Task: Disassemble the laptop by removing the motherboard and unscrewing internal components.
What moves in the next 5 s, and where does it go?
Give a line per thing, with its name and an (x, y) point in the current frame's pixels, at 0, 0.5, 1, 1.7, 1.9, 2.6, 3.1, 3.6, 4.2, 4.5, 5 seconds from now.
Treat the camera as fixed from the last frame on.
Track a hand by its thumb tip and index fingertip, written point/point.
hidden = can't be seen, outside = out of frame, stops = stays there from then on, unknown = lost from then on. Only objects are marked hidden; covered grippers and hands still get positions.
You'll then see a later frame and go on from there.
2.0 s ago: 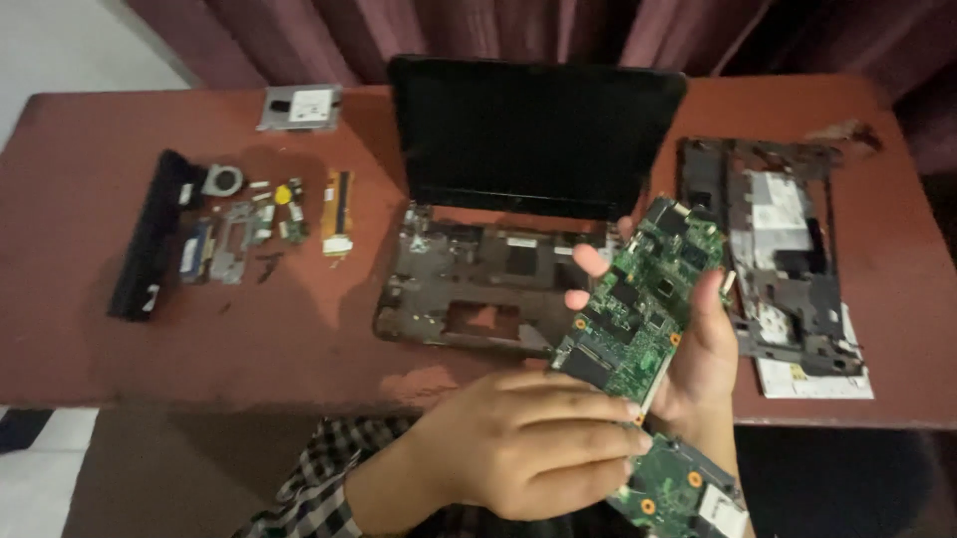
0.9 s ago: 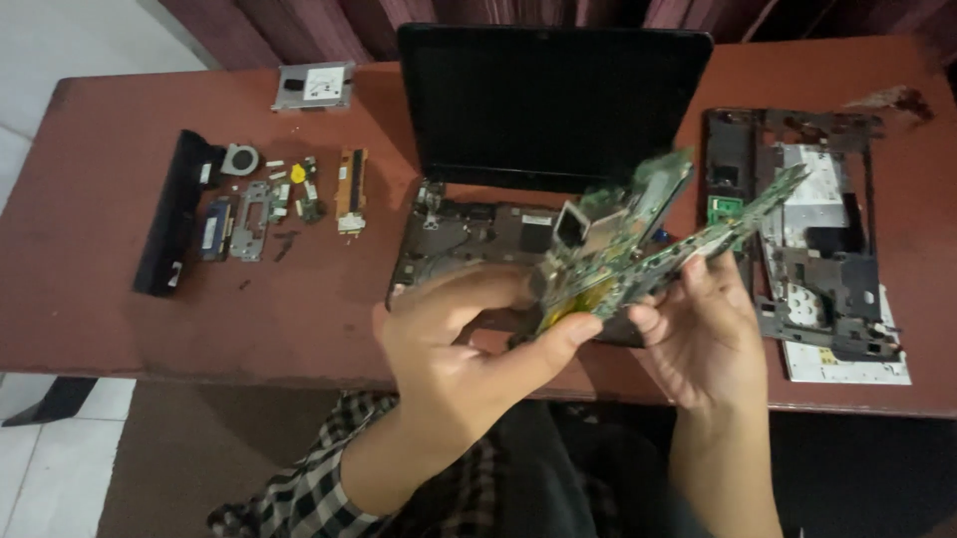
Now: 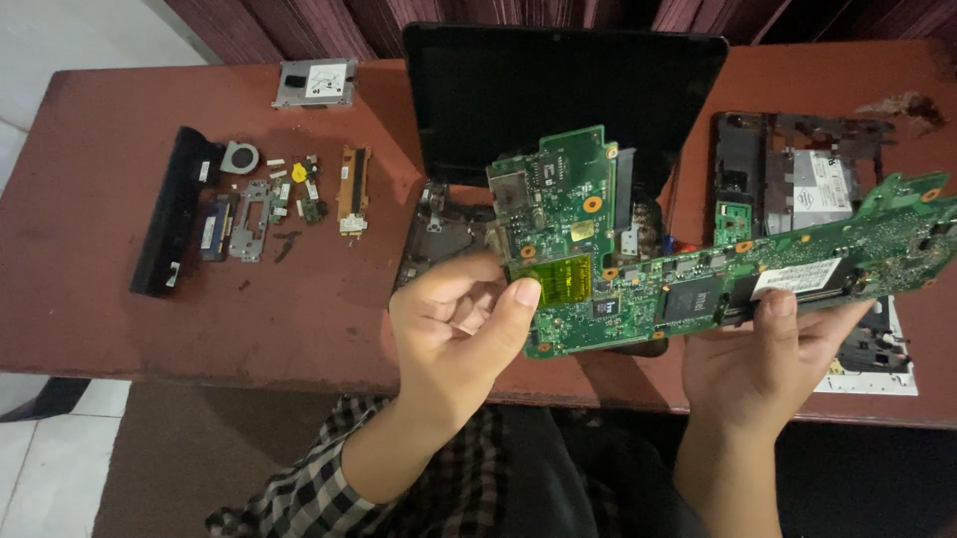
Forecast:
green laptop motherboard: (680, 288) (674, 286) (684, 281) (685, 285) (686, 285) (679, 290) (668, 282) (659, 272) (579, 276) (587, 295) (605, 303)
left hand: (528, 283)/(466, 338) (524, 280)/(479, 334) (569, 317)/(569, 245) (587, 322)/(569, 246) (585, 317)/(568, 250) (572, 306)/(566, 257) (570, 284)/(563, 242) (561, 274)/(550, 236) (563, 286)/(567, 222) (575, 319)/(595, 276) (580, 321)/(556, 337)
right hand: (776, 294)/(869, 283) (775, 290)/(858, 260) (794, 294)/(872, 304) (800, 302)/(883, 303) (800, 304)/(882, 310) (793, 309)/(883, 324) (780, 304)/(883, 318) (763, 304)/(867, 321) (686, 436)/(709, 414) (704, 328)/(664, 265) (624, 336)/(637, 261)

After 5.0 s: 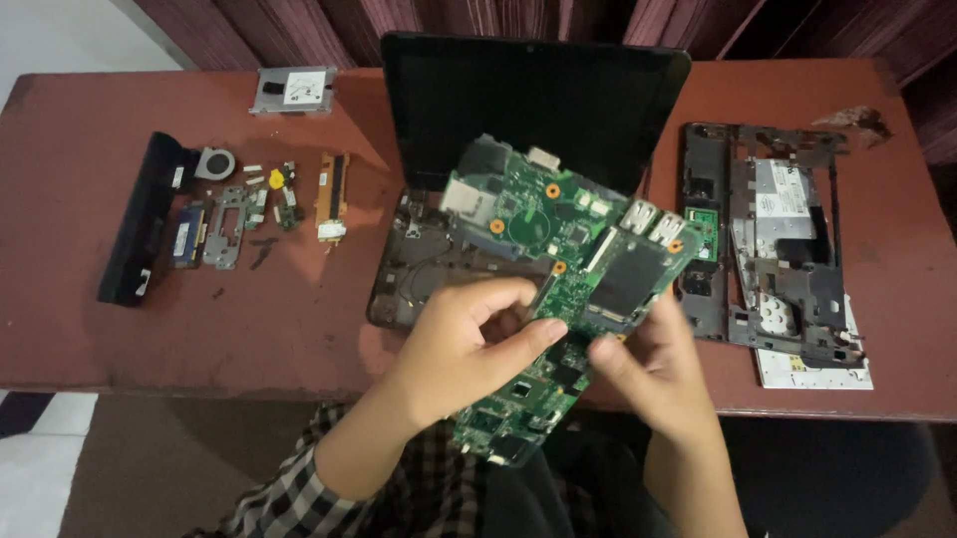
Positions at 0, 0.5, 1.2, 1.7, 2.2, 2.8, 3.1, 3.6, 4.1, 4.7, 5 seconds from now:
green laptop motherboard: (576, 306) (606, 251) (821, 224) (790, 196) (768, 193) (749, 202) (751, 200) (867, 183) outside (860, 197) (860, 197)
palmrest frame with touchpad board: (767, 242) (767, 242) (767, 242) (767, 242) (767, 242) (767, 242) (767, 242) (767, 242) (767, 242) (745, 250) (744, 251)
left hand: (550, 324)/(528, 340) (510, 352)/(493, 236) (431, 342)/(406, 250) (437, 339)/(421, 255) (440, 344)/(422, 261) (428, 338)/(415, 268) (411, 344)/(396, 280) (396, 339)/(382, 285) (409, 329)/(406, 284) (417, 329)/(409, 272) (414, 332)/(407, 274)
right hand: (594, 339)/(606, 266) (628, 354)/(642, 279) (840, 253)/(891, 208) (815, 207)/(835, 185) (801, 228)/(811, 206) (697, 273)/(767, 223) (703, 275)/(769, 236) (786, 290)/(868, 268) (884, 277)/outside (813, 257)/(836, 251) (821, 258)/(835, 255)

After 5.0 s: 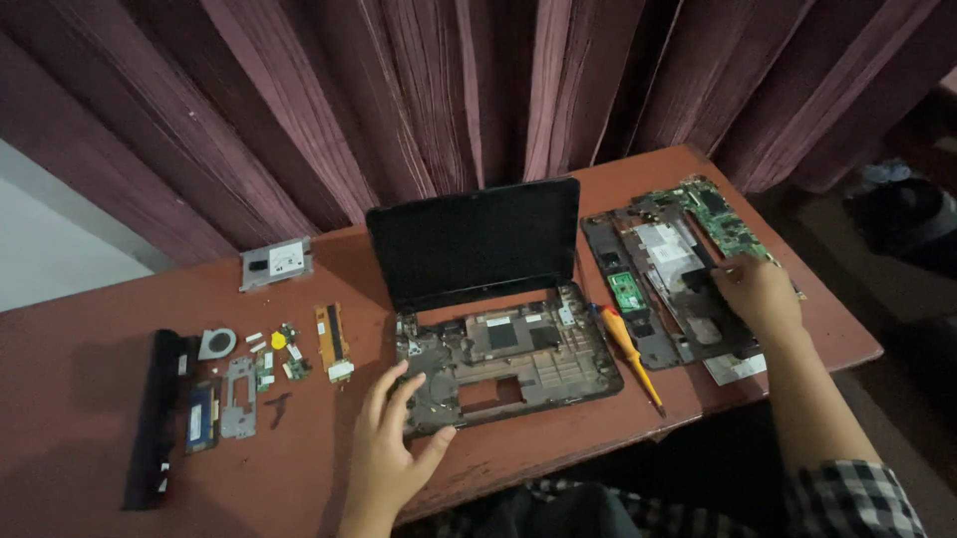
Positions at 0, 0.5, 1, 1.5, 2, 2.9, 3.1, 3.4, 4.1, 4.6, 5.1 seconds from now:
palmrest frame with touchpad board: (665, 284) (665, 283) (707, 249) (621, 310) (500, 357) stops
yellow screwdriver with red cap: (628, 350) (628, 350) (628, 350) (628, 350) (628, 350) (640, 323) (644, 302) (616, 305) (632, 298) (630, 300) (643, 294)
left hand: (451, 421)/(427, 376) (439, 425)/(417, 376) (435, 426)/(409, 376) (449, 444)/(403, 372) (429, 430)/(403, 368) (449, 418)/(417, 371) (450, 420)/(416, 371) (444, 422)/(412, 374) (328, 393)/(330, 387) stops
right hand: (716, 274)/(724, 269) (708, 275)/(713, 273) (789, 225)/(790, 215) (683, 229)/(655, 223) (502, 295)/(483, 280) (648, 326)/(643, 303) (640, 314)/(635, 270) (608, 323)/(602, 291) (621, 314)/(623, 285) (618, 314)/(617, 287) (634, 304)/(639, 286)

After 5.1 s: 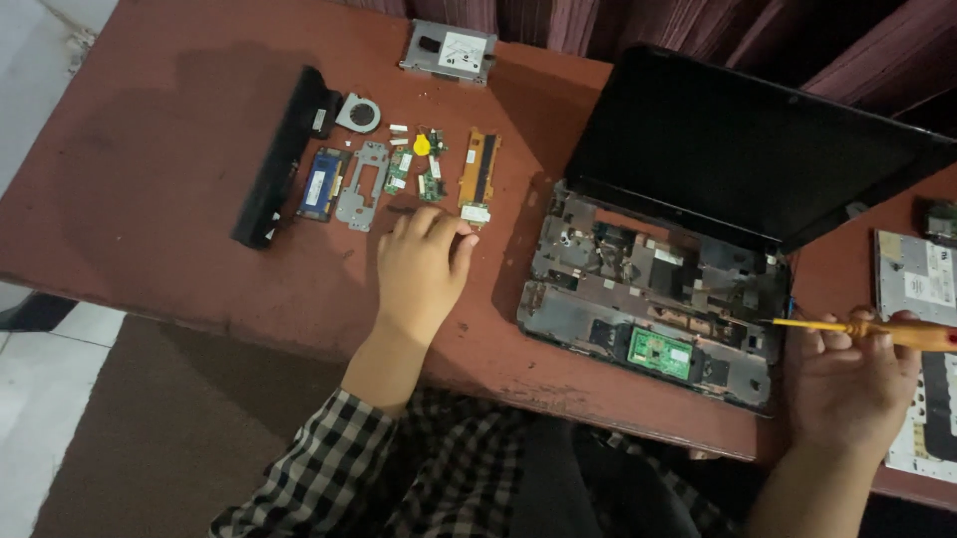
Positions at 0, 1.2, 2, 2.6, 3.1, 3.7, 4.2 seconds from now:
yellow screwdriver with red cap: (882, 330) (891, 334) (905, 348) (941, 484) (755, 381) (728, 375) (726, 372)
silver metal touchpad bracket: (363, 185) (366, 185) (401, 170) (689, 334) (670, 353) (656, 346) (655, 345)
left hand: (468, 236)/(465, 236) (349, 217)/(354, 210) (380, 218)/(381, 214) (610, 333)/(633, 336) (605, 337)/(631, 341) (630, 315)/(625, 330) (631, 312)/(622, 328)
right hand: (874, 338)/(896, 322) (884, 334)/(908, 325) (917, 352)/(945, 342) (865, 411)/(882, 417) (733, 387)/(743, 350) (710, 379)/(712, 345) (709, 375)/(713, 344)

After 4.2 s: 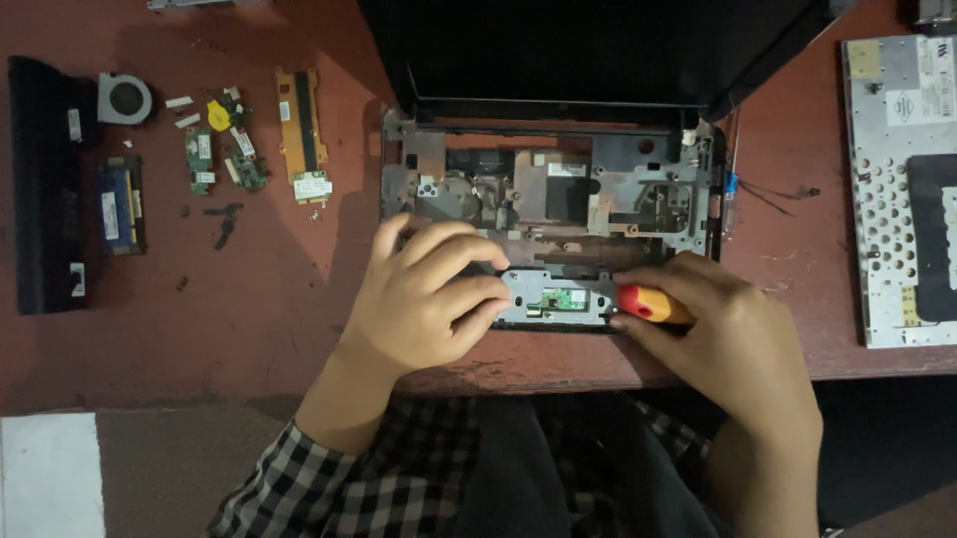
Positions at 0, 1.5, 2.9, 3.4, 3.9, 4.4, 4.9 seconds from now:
yellow screwdriver with red cap: (652, 305) (649, 302) (723, 275) (732, 259) (748, 265) (725, 394) outside
left hand: (501, 281)/(495, 302) (503, 310)/(490, 297) (484, 327)/(472, 305) (162, 221)/(160, 215) (157, 218)/(170, 217) (409, 398)/(418, 363) (483, 494)/(496, 487)
right hand: (626, 320)/(625, 280) (620, 320)/(627, 283) (683, 272)/(707, 263) (696, 259)/(737, 289) (709, 264)/(739, 275) unknown

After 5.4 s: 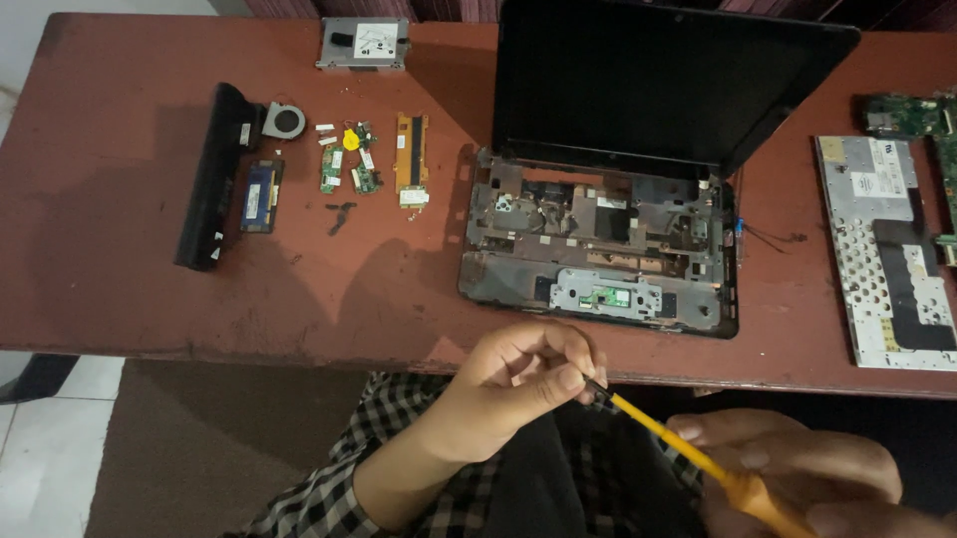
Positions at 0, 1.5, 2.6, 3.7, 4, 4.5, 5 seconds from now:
yellow screwdriver with red cap: (725, 478) (749, 264) (684, 257) (723, 260) (700, 248) (694, 255) (706, 258)
tiny screw: (585, 378) (638, 261) (632, 263) (660, 265) (652, 264) stops
left hand: (579, 373)/(590, 368) (559, 315)/(567, 300) (564, 308)/(567, 299) stops
right hand: (754, 534)/(807, 509) (731, 271)/(795, 230) (672, 261)/(684, 229) (679, 254)/(688, 244) (707, 250)/(706, 215) (708, 258)/(700, 232) (759, 257)/(711, 242)

